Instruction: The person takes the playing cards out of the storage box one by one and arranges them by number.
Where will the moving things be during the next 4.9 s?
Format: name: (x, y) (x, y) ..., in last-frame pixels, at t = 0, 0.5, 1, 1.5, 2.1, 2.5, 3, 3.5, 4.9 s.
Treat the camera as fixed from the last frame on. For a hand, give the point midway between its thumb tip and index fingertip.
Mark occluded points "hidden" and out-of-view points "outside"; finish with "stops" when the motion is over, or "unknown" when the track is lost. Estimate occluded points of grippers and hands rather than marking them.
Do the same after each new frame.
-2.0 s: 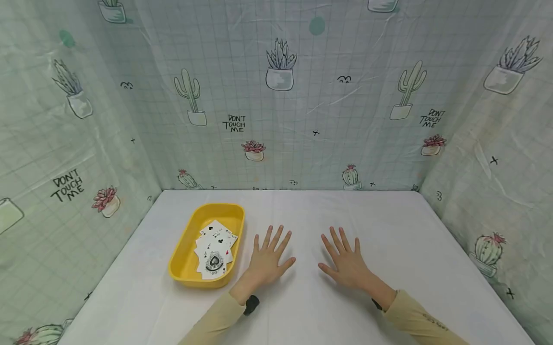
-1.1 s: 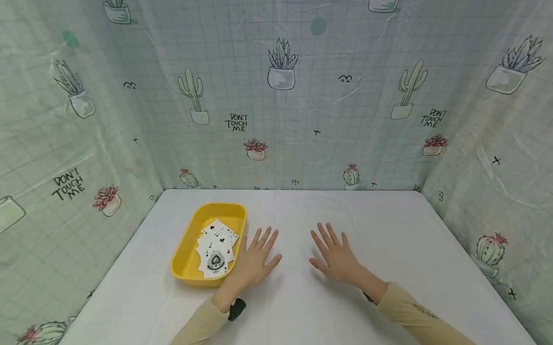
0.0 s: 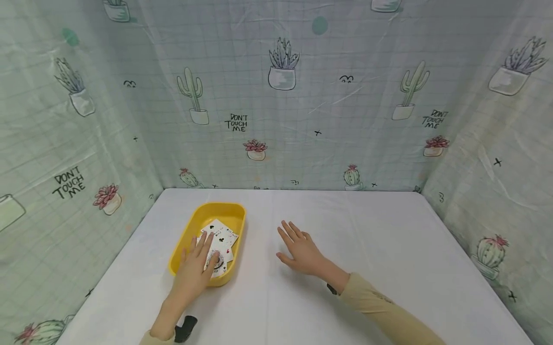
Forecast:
left hand: (214, 244) (185, 249) (187, 253) (188, 255) unknown
right hand: (275, 241) (260, 240) (244, 237) (229, 235) (218, 243) (213, 251) (207, 259) (209, 260) (212, 260)

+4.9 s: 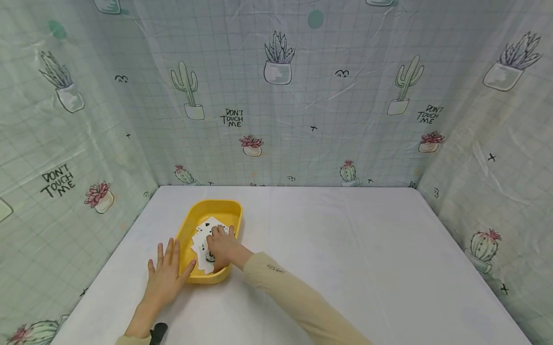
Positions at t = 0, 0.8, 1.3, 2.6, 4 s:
ace of spades playing card: (209, 256) (209, 245) (216, 234) (270, 214) (279, 219)
right hand: (208, 258) (207, 245) (214, 235) (268, 213) (276, 219)

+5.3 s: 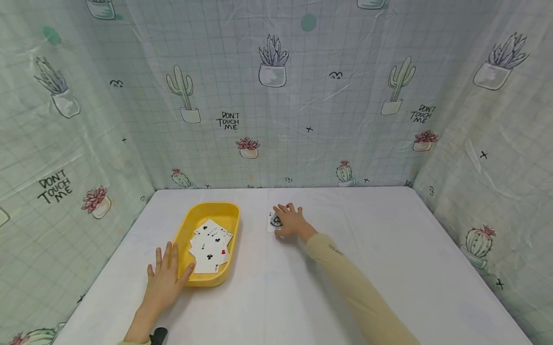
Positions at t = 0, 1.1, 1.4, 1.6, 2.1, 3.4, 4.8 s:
right hand: (272, 219) (226, 226) (213, 237) (208, 243) (202, 255) (204, 258) (202, 250)

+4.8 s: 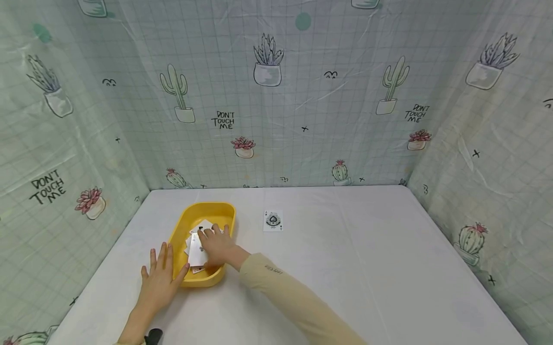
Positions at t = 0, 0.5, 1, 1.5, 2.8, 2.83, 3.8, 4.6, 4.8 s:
ace of clubs playing card: (200, 250) (202, 244) (214, 233) (206, 265) (203, 266) (204, 266) (203, 260) (200, 256) (199, 251)
right hand: (198, 250) (196, 246) (211, 235) (217, 230) (200, 261) (200, 261) (201, 262) (195, 258) (195, 253)

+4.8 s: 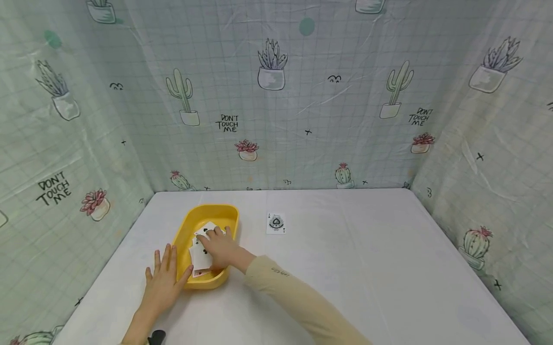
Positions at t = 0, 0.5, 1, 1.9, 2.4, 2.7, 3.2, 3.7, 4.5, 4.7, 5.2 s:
ace of clubs playing card: (203, 253) (210, 236) (224, 230) (275, 223) (292, 222) (297, 223) stops
right hand: (199, 255) (206, 237) (222, 231) (272, 224) (290, 223) (295, 223) (295, 223) (295, 223) (293, 220) (286, 218) (255, 221)

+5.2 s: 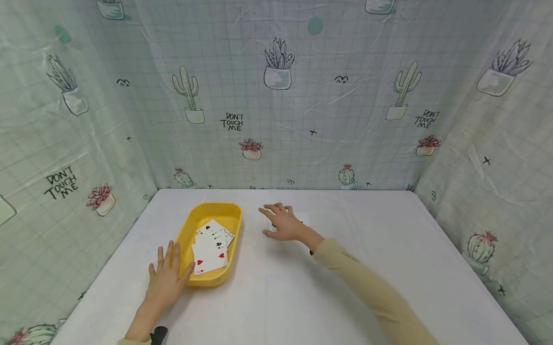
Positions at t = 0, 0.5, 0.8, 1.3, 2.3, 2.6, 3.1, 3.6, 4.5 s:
two of hearts playing card: (211, 259) (211, 259) (211, 259) (211, 259) (208, 259) (208, 263) (208, 264) (208, 264) (212, 247)
right hand: (259, 221) (227, 237) (214, 248) (207, 254) (212, 264) (205, 262) (203, 265) (203, 265) (206, 250)

